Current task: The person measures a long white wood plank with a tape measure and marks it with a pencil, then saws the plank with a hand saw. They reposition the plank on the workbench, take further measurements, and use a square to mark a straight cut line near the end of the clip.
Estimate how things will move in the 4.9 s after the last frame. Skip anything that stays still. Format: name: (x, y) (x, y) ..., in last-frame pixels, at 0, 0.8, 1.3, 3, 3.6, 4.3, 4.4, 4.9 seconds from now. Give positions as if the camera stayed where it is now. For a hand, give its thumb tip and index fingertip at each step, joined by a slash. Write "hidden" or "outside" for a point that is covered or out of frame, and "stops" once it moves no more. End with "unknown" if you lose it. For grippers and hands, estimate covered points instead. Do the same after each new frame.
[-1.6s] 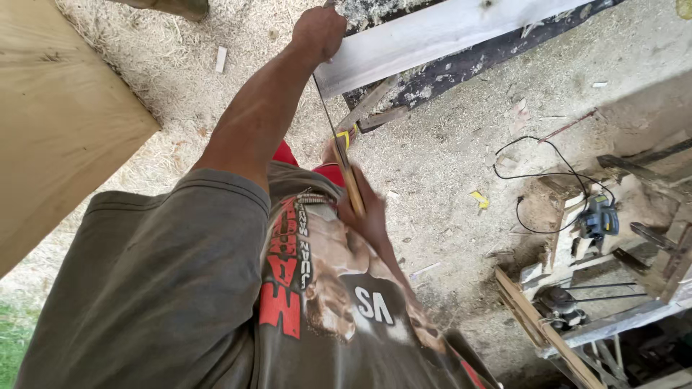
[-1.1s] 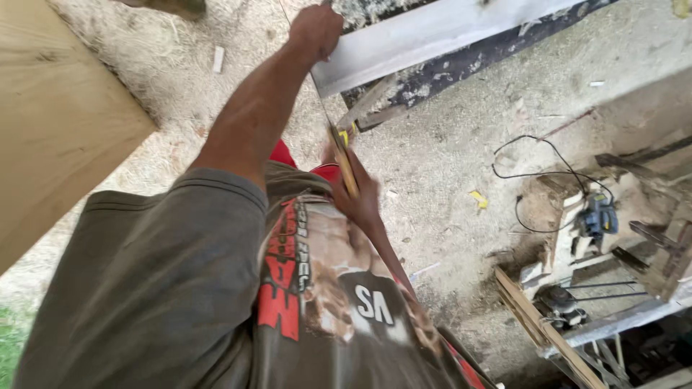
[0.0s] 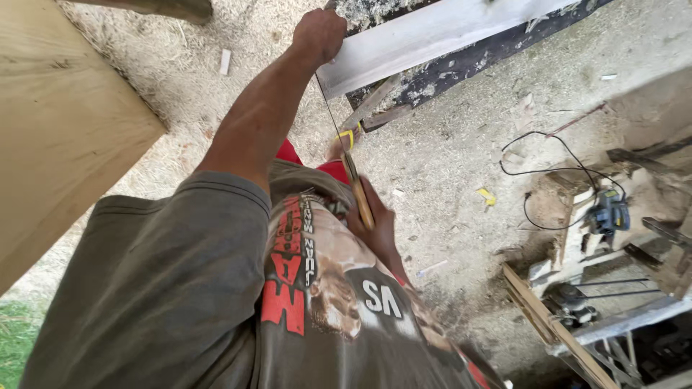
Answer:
hand saw with wooden handle: (345, 157) (323, 99) (328, 109) (338, 137) (332, 123) (338, 136) (340, 141) (336, 130)
long white wood plank: (438, 35) (442, 30) (444, 29) (423, 44) (422, 41) (422, 41) (422, 41) (427, 35)
right hand: (354, 198)/(361, 168) (330, 140)/(336, 111) (333, 145)/(339, 116) (342, 181)/(353, 152) (337, 164)/(346, 135) (337, 176)/(354, 151) (345, 178)/(356, 156) (340, 163)/(349, 140)

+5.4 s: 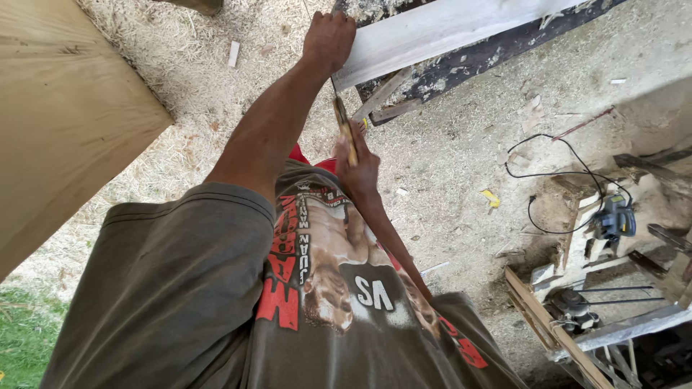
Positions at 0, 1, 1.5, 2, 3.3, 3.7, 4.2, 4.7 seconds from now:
hand saw with wooden handle: (339, 108) (344, 119) (348, 129) (342, 118) (342, 117) (335, 123) (343, 121) (348, 127)
long white wood plank: (443, 29) (439, 30) (440, 29) (439, 31) (440, 31) (423, 37) (426, 36) (429, 35)
left hand: (347, 33)/(348, 20) (343, 58)/(345, 25) (342, 50)/(347, 21) (346, 42)/(349, 18) (346, 31)/(349, 21) (346, 39)/(347, 20) unknown
right hand: (344, 142)/(352, 122) (346, 154)/(357, 133) (348, 160)/(358, 139) (345, 149)/(355, 131) (345, 154)/(355, 136) (342, 166)/(355, 140) (346, 157)/(358, 135) (350, 156)/(360, 137)

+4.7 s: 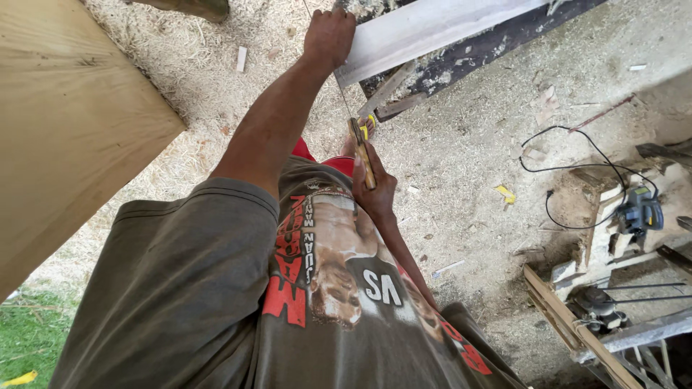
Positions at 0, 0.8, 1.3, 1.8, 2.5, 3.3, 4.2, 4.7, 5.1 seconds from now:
hand saw with wooden handle: (353, 123) (351, 122) (355, 122) (459, 132) outside outside outside stops
long white wood plank: (432, 27) (432, 27) (414, 29) outside stops
black, teal and orange tape measure: hidden hidden hidden hidden hidden outside outside outside (450, 86)
left hand: (347, 46)/(349, 18) (350, 44)/(351, 18) (349, 18)/(349, 11) outside (564, 11)/(545, 12) outside outside outside (429, 69)/(449, 71)
right hand: (356, 153)/(365, 133) (356, 153)/(364, 133) (374, 164)/(380, 145) (444, 163)/(465, 137) (533, 64)/(575, 11) outside outside outside outside

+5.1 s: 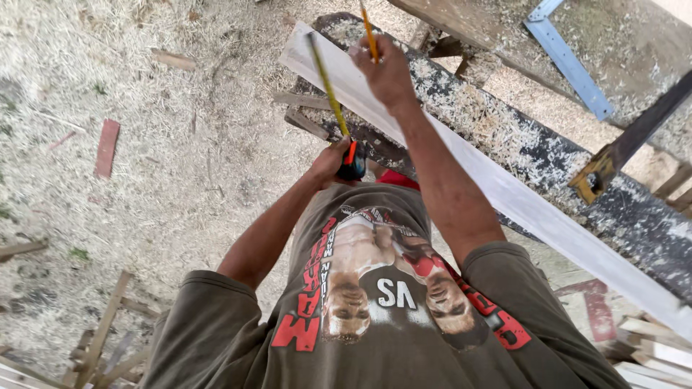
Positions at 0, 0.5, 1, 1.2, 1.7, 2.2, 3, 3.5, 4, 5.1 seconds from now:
black, teal and orange tape measure: (350, 161) (383, 124) (390, 123) (394, 125) (392, 123) (393, 126) (396, 125) (476, 198) (536, 252) (641, 307)
orange pencil: (369, 32) (370, 34) (334, 42) (332, 36) (328, 37) (328, 38) (368, 33) (487, 160) (595, 311) outside
left hand: (347, 133)/(358, 151) (376, 85)/(394, 93) (380, 99)/(405, 108) (378, 93)/(407, 106) (375, 89)/(401, 103) (379, 95)/(396, 104) (386, 100)/(397, 109) (451, 153)/(468, 164) (538, 236)/(554, 247) (647, 299)/(651, 301)
right hand: (351, 39)/(353, 40) (359, 16)/(346, 38) (306, 34)/(311, 33) (303, 29)/(307, 28) (302, 32)/(308, 31) (302, 34)/(308, 33) (343, 20)/(348, 20) (473, 144)/(475, 146) (587, 295)/(587, 297) outside/(691, 347)

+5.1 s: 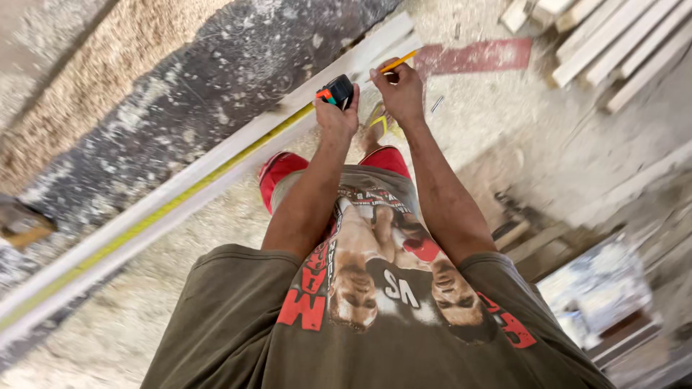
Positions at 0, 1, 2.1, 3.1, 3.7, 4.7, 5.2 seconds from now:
black, teal and orange tape measure: (336, 93) (403, 65) (423, 17) (433, 21) (428, 25) stops
orange pencil: (396, 63) (395, 19) outside (389, 3) (380, 17) (379, 20) hidden
left hand: (308, 94)/(325, 81) (377, 70)/(391, 56) (391, 9)/outside (399, 12)/(416, 2) (400, 18)/(415, 10) stops
right hand: (371, 66)/(377, 67) (384, 41)/(384, 41) (384, 2)/outside (391, 12)/(387, 8) (382, 27)/(378, 24) (382, 29)/(378, 25) unknown

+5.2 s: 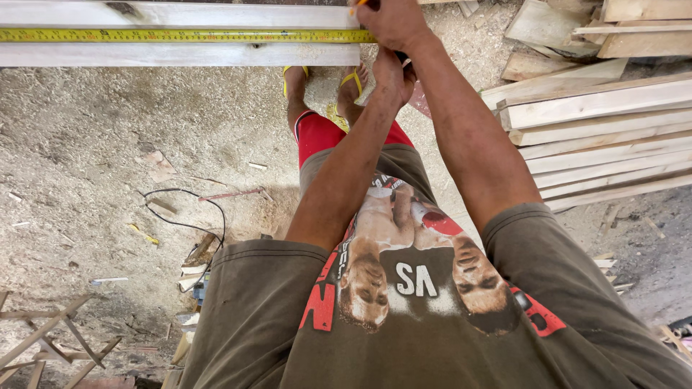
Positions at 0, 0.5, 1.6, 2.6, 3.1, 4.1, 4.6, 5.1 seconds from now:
long white wood plank: (182, 32) (182, 32) (167, 27) outside outside outside stops
black, teal and orange tape measure: (402, 57) (402, 39) (243, 64) (103, 105) (15, 64) outside outside outside
orange pencil: hidden hidden (241, 29) (39, 54) outside outside outside outside
left hand: (381, 22)/(403, 28) (373, 14)/(408, 18) (206, 50)/(226, 49) (58, 99)/(77, 92) outside outside outside outside

